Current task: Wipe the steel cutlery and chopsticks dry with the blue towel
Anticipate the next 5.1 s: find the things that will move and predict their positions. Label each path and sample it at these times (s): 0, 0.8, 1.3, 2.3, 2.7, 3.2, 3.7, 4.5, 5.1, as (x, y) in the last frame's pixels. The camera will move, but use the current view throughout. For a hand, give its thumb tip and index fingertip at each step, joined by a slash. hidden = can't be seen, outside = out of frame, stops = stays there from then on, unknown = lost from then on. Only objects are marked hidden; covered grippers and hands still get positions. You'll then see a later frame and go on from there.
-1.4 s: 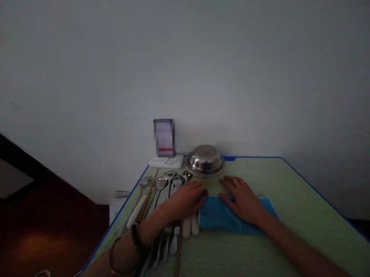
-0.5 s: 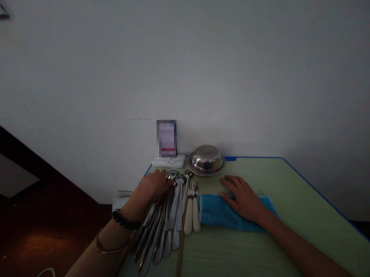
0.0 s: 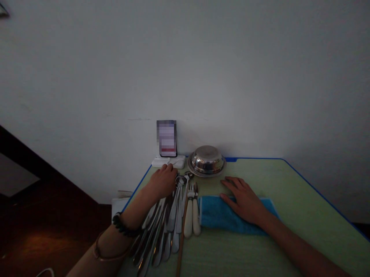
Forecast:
left hand: (175, 181)/(177, 178) (195, 195)/(191, 190) (194, 195)/(192, 190) (194, 195)/(190, 192) (190, 190)/(188, 189) (181, 185)/(173, 186) (183, 187)/(173, 192) (165, 186)/(156, 186) (185, 192)/(177, 192)

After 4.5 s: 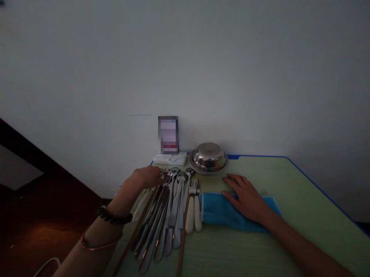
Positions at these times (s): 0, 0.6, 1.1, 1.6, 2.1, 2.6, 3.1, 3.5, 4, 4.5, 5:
blue towel: (235, 213) (235, 213) (235, 213) (236, 209) (238, 205) (253, 191) (280, 157) (264, 146) (245, 152) (248, 154) (236, 139)
white-handled steel fork: (190, 208) (190, 208) (190, 208) (183, 214) (179, 206) (189, 178) (221, 159) (213, 134) (208, 133) (204, 132) (185, 128)
white-handled steel fork: (197, 206) (197, 206) (197, 206) (191, 210) (188, 204) (196, 192) stops
left hand: (165, 182)/(157, 182) (186, 188)/(178, 188) (197, 192)/(187, 193) (195, 195)/(188, 193) (194, 186)/(182, 189) (202, 167)/(196, 177) (228, 154)/(226, 164) (226, 147)/(221, 148) unknown

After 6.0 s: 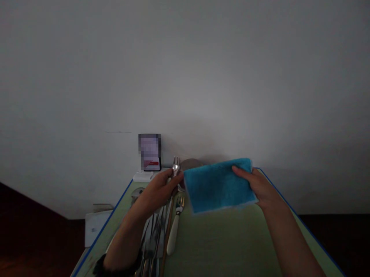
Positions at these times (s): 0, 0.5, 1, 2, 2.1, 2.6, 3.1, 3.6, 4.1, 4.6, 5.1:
blue towel: (219, 185) (218, 163) (204, 180) (217, 179) (209, 166) (216, 177) (214, 202) (221, 202) (216, 212) (215, 212) (228, 209)
white-handled steel fork: (173, 174) (195, 183) (199, 180) (208, 175) (217, 167) (215, 195) (195, 205) (189, 211) (190, 210) (189, 204) (190, 209)
left hand: (185, 176)/(183, 184) (199, 186)/(199, 196) (207, 197)/(200, 213) (208, 188)/(207, 201) (213, 193)/(215, 203) (219, 201)/(218, 218) (197, 210)/(192, 226) (191, 212)/(181, 224) (194, 213)/(187, 224) (190, 207)/(184, 214) (191, 213)/(184, 219)
right hand: (231, 168)/(228, 170) (222, 182)/(210, 166) (210, 184)/(208, 181) (231, 166)/(214, 167) (223, 170)/(213, 166) (227, 167)/(233, 186) (215, 207)/(209, 200) (223, 206)/(217, 209) (216, 227)/(201, 197) (203, 209)/(201, 192) (231, 197)/(225, 200)

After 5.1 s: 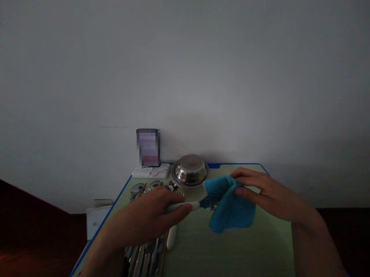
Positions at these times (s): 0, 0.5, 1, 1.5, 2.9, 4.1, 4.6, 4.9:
blue towel: (230, 205) (218, 217) (224, 214) (226, 220) (218, 186) (223, 215) (221, 191) (217, 186)
white-handled steel fork: (191, 205) (192, 206) (196, 197) (191, 202) (205, 189) (179, 198) (196, 193) (203, 200)
left hand: (191, 209)/(184, 215) (192, 209)/(182, 215) (198, 201)/(187, 213) (193, 207)/(180, 218) (210, 192)/(207, 199) (180, 203)/(188, 202) (199, 220)/(186, 226) (221, 230)/(205, 225)
right hand: (233, 192)/(227, 196) (212, 227)/(200, 196) (212, 192)/(218, 200) (220, 205)/(206, 192) (224, 167)/(221, 171) (218, 200)/(206, 183) (223, 173)/(219, 165) (219, 173)/(216, 175)

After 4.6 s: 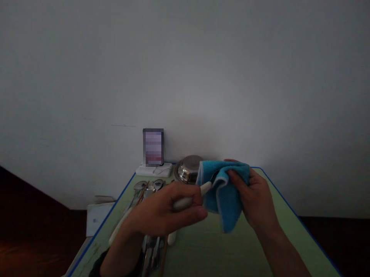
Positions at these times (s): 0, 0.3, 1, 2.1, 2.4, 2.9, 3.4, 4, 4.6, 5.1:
blue towel: (224, 191) (221, 185) (229, 207) (236, 210) (238, 198) (239, 218) (237, 201) (234, 198) (237, 202) (226, 221)
white-handled steel fork: (202, 190) (208, 197) (204, 201) (208, 190) (213, 183) (208, 190) (204, 189) (200, 190) (197, 196) (196, 201)
left hand: (205, 215)/(191, 220) (225, 226)/(209, 220) (213, 222)/(190, 237) (187, 171)/(198, 151) (201, 183)/(208, 155) (212, 194)/(212, 176) (207, 200)/(198, 201) (201, 200)/(191, 203) (200, 206)/(192, 206) (200, 209)/(192, 209)
right hand: (227, 173)/(224, 166) (223, 173)/(220, 175) (219, 190)/(216, 189) (229, 189)/(223, 185) (235, 177)/(234, 182) (229, 196)/(223, 192) (230, 186)/(225, 178) (231, 187)/(223, 177) (234, 189)/(219, 177) (211, 214)/(201, 187)

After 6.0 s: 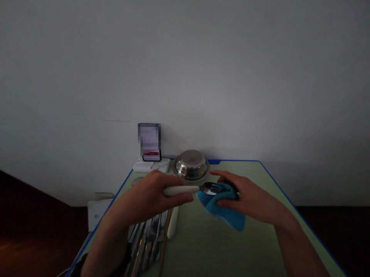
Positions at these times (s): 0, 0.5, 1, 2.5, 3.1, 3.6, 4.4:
blue towel: (222, 206) (226, 204) (233, 201) (221, 213) (222, 212) (214, 196) (212, 210)
white-handled steel fork: (190, 189) (189, 188) (189, 193) (190, 189) (191, 188) (193, 188) (194, 197)
left hand: (192, 198)/(187, 197) (190, 195)/(185, 196) (190, 199)/(186, 198) (192, 197)/(186, 196) (192, 196)/(186, 195) (195, 197)/(185, 201) (195, 206)/(190, 205)
right hand: (219, 204)/(210, 173) (223, 189)/(227, 184) (232, 195)/(235, 190) (211, 189)/(209, 192) (217, 189)/(212, 188) (211, 184)/(207, 178) (209, 196)/(198, 185)

